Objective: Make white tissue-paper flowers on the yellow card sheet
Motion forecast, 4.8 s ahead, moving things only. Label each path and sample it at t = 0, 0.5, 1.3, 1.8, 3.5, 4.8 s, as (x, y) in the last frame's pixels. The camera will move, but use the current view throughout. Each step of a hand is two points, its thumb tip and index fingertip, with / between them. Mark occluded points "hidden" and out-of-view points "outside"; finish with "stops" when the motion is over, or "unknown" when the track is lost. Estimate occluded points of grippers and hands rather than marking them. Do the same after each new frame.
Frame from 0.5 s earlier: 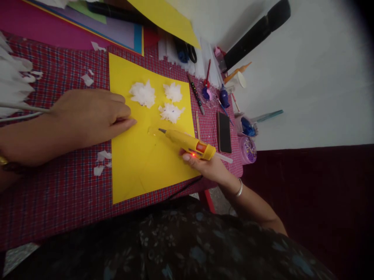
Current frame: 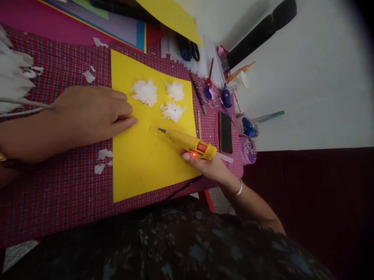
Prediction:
yellow hot glue gun: (192, 144) (190, 144) (193, 141) (195, 143) (219, 121) (209, 227)
left hand: (132, 120)/(115, 124) (132, 118)/(117, 124) (136, 118)/(119, 123) (138, 119)/(116, 123) (133, 112)/(119, 119) (181, 196)/(173, 191)
right hand: (174, 156)/(183, 155) (175, 157)/(189, 156) (180, 150)/(190, 153) (183, 153)/(186, 152) (200, 113)/(183, 137) (193, 200)/(167, 173)

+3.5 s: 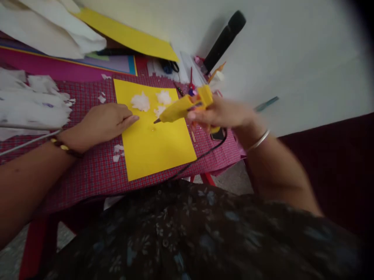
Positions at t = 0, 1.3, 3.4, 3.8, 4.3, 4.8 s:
yellow hot glue gun: (186, 107) (183, 162) hidden hidden hidden hidden
small white tissue piece: hidden hidden hidden hidden outside (154, 150)
left hand: (135, 119)/(125, 126) (178, 172)/(173, 171) outside outside outside (155, 152)/(144, 146)
right hand: (178, 107)/(172, 128) (178, 157)/(163, 152) (220, 215)/(215, 220) (193, 196)/(189, 197) (174, 180)/(169, 172) (158, 145)/(166, 147)

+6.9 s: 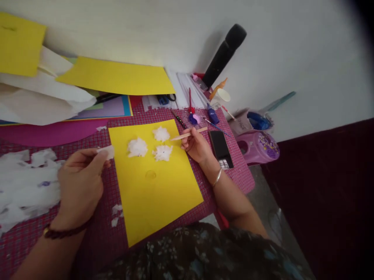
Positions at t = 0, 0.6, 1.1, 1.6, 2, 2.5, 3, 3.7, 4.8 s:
small white tissue piece: (108, 152) (105, 151) (108, 154) (110, 152) (111, 154) (113, 152) (112, 154) (114, 152) (116, 152)
flat wooden stick: (190, 134) (191, 148) (182, 150) (186, 148) (181, 149) (176, 153) (178, 153) (175, 154) (180, 155)
left hand: (108, 155)/(99, 153) (107, 150)/(103, 154) (110, 152)/(107, 155) (111, 152)/(109, 156) (112, 152)/(110, 158) (111, 152)/(109, 155) (112, 153)/(110, 158) (111, 151)/(110, 153) (113, 152)/(112, 154)
right hand: (187, 124)/(183, 132) (181, 137)/(179, 137) (171, 146)/(174, 144) (176, 145)/(179, 142) (172, 146)/(174, 144) (171, 152)/(170, 152) (173, 151)/(172, 152) (171, 151)/(169, 152) (174, 152)/(172, 153)

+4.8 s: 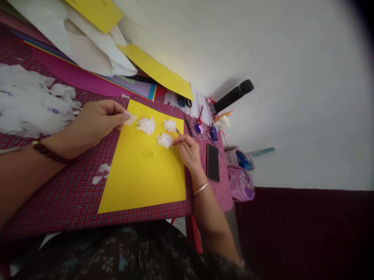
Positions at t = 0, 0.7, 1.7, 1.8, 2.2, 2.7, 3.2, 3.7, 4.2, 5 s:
flat wooden stick: (185, 145) (182, 145) (188, 139) (194, 141) (189, 144) (170, 148) (174, 144) (179, 143) (183, 142) (157, 132)
left hand: (130, 116)/(125, 119) (130, 116)/(125, 119) (131, 117)/(126, 119) (132, 118)/(125, 118) (129, 117)/(124, 117) (129, 117)/(125, 116) (130, 118)/(125, 117) (130, 118)/(125, 118) (130, 118)/(126, 118) (134, 124)/(130, 123)
right hand: (177, 143)/(175, 144) (176, 144)/(172, 144) (181, 135)/(179, 136) (188, 133)/(182, 132) (181, 137)/(172, 138) (161, 143)/(153, 140) (167, 140)/(161, 138) (168, 138)/(164, 145) (173, 137)/(169, 142) (147, 129)/(143, 128)

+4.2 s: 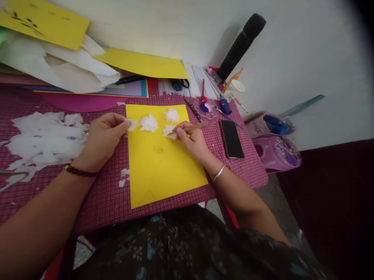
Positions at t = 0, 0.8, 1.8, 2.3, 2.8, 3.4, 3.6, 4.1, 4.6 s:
flat wooden stick: (188, 129) (160, 127) (172, 121) (171, 121) (169, 122) (175, 121) (170, 121) (166, 123) (166, 121)
left hand: (130, 123)/(127, 125) (136, 127)/(133, 128) stops
right hand: (175, 127)/(174, 134) (149, 128)/(146, 129) (159, 121)/(161, 127) (157, 121)/(158, 125) (157, 123)/(158, 128) (163, 116)/(161, 119) (159, 118)/(156, 119) (157, 118)/(157, 123) (160, 117)/(157, 119)

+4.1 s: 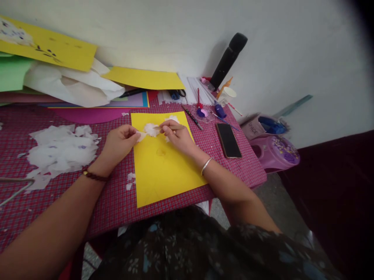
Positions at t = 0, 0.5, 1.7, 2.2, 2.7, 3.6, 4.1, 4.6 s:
flat wooden stick: (167, 129) (167, 127) (174, 126) (174, 125) (166, 128) (175, 125) (208, 153) (207, 156)
right hand: (160, 125)/(159, 129) (162, 123)/(159, 125) (165, 121)/(164, 128) (164, 122)/(163, 127) (160, 125)/(158, 128) (166, 120)/(164, 126) (207, 154)/(199, 153) (208, 155)/(201, 153)

